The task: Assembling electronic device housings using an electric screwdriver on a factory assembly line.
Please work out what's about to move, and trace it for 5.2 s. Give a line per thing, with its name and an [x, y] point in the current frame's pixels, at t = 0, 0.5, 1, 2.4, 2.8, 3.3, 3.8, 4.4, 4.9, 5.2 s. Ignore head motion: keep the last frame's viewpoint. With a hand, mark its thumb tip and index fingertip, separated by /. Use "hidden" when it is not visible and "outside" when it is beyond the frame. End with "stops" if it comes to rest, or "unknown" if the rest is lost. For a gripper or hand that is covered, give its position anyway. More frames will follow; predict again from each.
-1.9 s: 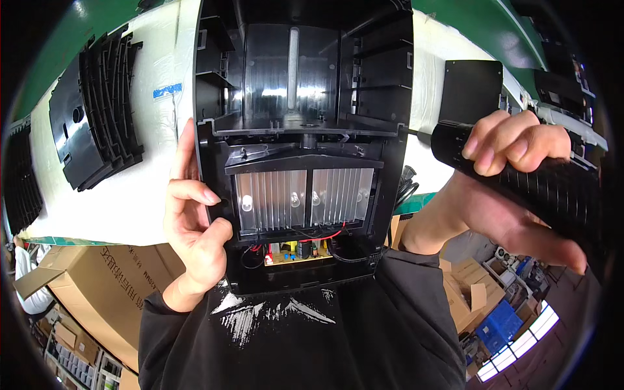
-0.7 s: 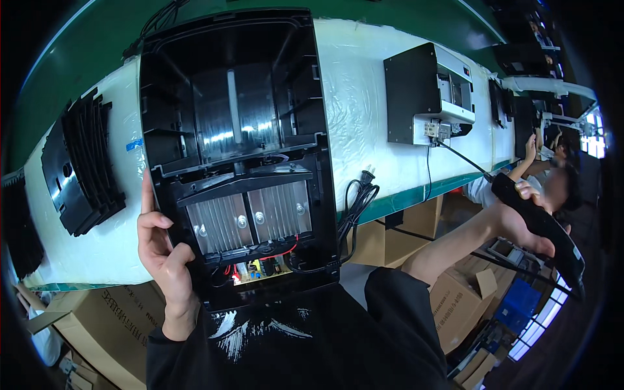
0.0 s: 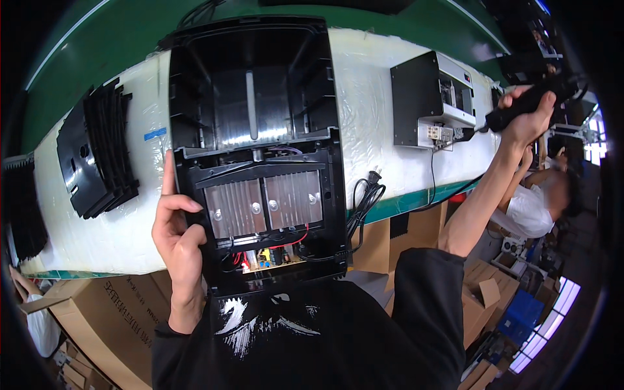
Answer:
black plastic device housing with power cord: [257, 159] [270, 153] [256, 152] [251, 153] [247, 153] [244, 152] [261, 156] [298, 128] [322, 150] [317, 154]
black electric screwdriver: [527, 103] [515, 61] outside outside outside outside outside [553, 243] [528, 231] [541, 139]
left hand: [195, 233]/[187, 213] [184, 165]/[199, 135] [189, 156]/[211, 101] [184, 156]/[208, 101] [182, 157]/[207, 102] [181, 162]/[199, 110] [183, 156]/[212, 95] [211, 73]/[277, 48] [351, 73]/[374, 94] [373, 109]/[390, 117]

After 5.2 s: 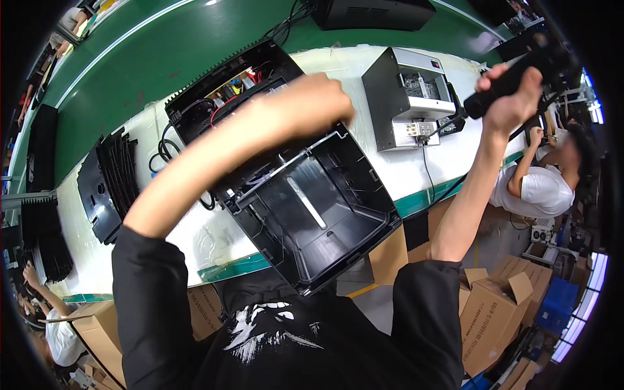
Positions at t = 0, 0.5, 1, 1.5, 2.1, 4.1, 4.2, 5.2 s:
black plastic device housing with power cord: [278, 166] [282, 166] [241, 156] [262, 149] [267, 148] [277, 145] [278, 145] [299, 139]
black electric screwdriver: [509, 83] [526, 134] [513, 254] [443, 254] [424, 251] [503, 74] [501, 71] [512, 312]
left hand: [319, 114]/[342, 117] [318, 279]/[340, 252] [271, 266]/[287, 233] [275, 268]/[294, 238] [277, 268]/[300, 236] [296, 268]/[282, 237] [297, 267]/[283, 237] [300, 262]/[276, 253]
right hand: [537, 73]/[507, 64] [571, 123]/[525, 105] [543, 306]/[536, 293] [485, 325]/[451, 256] [426, 277]/[433, 231] [531, 57]/[499, 53] [523, 49]/[494, 49] [535, 364]/[541, 347]

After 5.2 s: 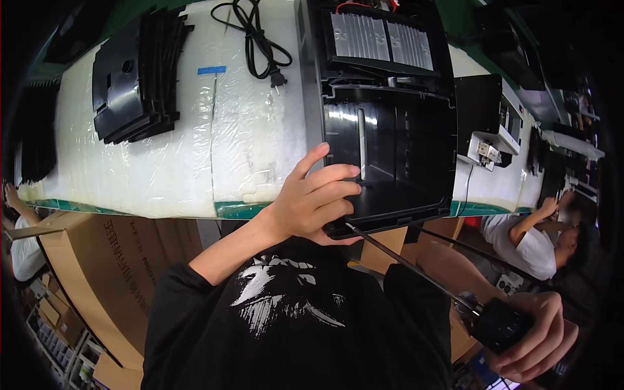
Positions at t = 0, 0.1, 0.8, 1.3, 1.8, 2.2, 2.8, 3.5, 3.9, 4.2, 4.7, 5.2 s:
black plastic device housing with power cord: [382, 102] [385, 102] [386, 99] [388, 98] [386, 101] [369, 100] [367, 98] [410, 71] hidden hidden hidden hidden
black electric screwdriver: [512, 330] [502, 327] [439, 304] [398, 308] [396, 319] [559, 283] [478, 180] [491, 181] stops
left hand: [359, 228]/[338, 211] [360, 229]/[340, 211] [362, 233]/[339, 211] [365, 237]/[344, 212] [362, 233]/[345, 213] [333, 228]/[310, 212] [282, 59]/[257, 24] [327, 114]/[312, 58] outside outside [311, 27]/[331, 21] [305, 49]/[319, 36]
right hand: [522, 373]/[528, 361] [519, 381]/[531, 363] [411, 346]/[426, 311] [387, 338]/[381, 320] [470, 344]/[391, 309] [576, 309]/[590, 255] [481, 173]/[482, 181] [470, 249]/[474, 170] [362, 82]/[380, 21] [313, 117]/[328, 98] [328, 110]/[340, 93] [327, 44]/[326, 45]

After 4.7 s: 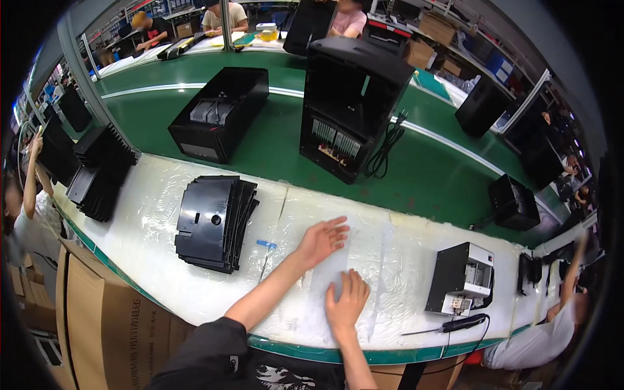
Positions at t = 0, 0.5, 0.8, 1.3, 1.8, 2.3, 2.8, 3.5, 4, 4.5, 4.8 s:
left hand: [330, 222]/[344, 216] [324, 239]/[334, 228] [325, 239]/[334, 228] [332, 240]/[332, 234] [327, 242]/[329, 237] stops
right hand: [334, 284]/[344, 273] [339, 236]/[338, 235] [338, 236]/[336, 235] [336, 238]/[335, 236] [335, 240]/[334, 237] [333, 240]/[333, 242] [336, 243]/[335, 245] [332, 242]/[333, 245] [333, 242]/[333, 245] stops

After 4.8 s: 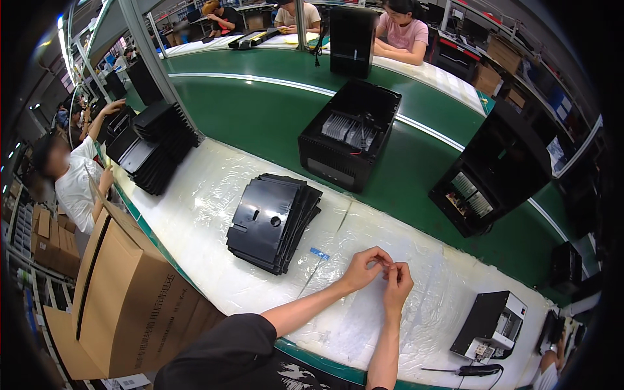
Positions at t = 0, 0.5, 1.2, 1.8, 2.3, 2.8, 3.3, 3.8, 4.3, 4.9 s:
left hand: [380, 265]/[389, 260] [378, 265]/[387, 259] [379, 263]/[387, 257] [378, 264]/[386, 258] [377, 263]/[384, 259] [377, 264]/[385, 259] [374, 262]/[382, 258] [371, 261]/[379, 258] [369, 261]/[376, 256] [366, 261]/[374, 257]
right hand: [393, 264]/[390, 269] [391, 264]/[389, 268] [392, 261]/[389, 259] [394, 262]/[392, 261] [386, 262]/[388, 264] [388, 262]/[388, 264] [385, 263]/[386, 264] [380, 261]/[383, 263] [377, 261]/[381, 263] [375, 262]/[379, 262]

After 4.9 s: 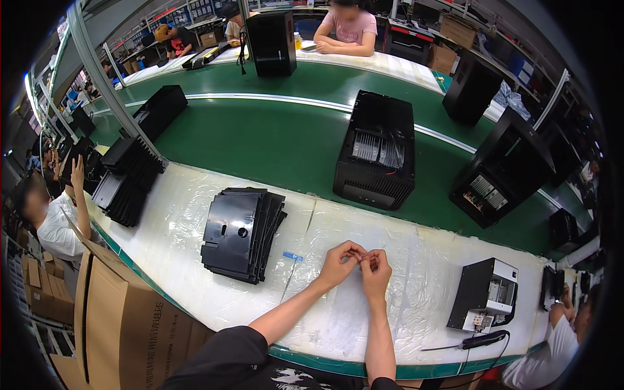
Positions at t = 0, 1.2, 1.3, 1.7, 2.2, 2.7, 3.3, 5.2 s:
left hand: [355, 258]/[363, 253] [356, 257]/[362, 252] [356, 257]/[362, 252] [355, 257]/[361, 251] [354, 256]/[360, 252] [352, 258]/[358, 253] [349, 255]/[355, 249] [335, 243]/[345, 230]

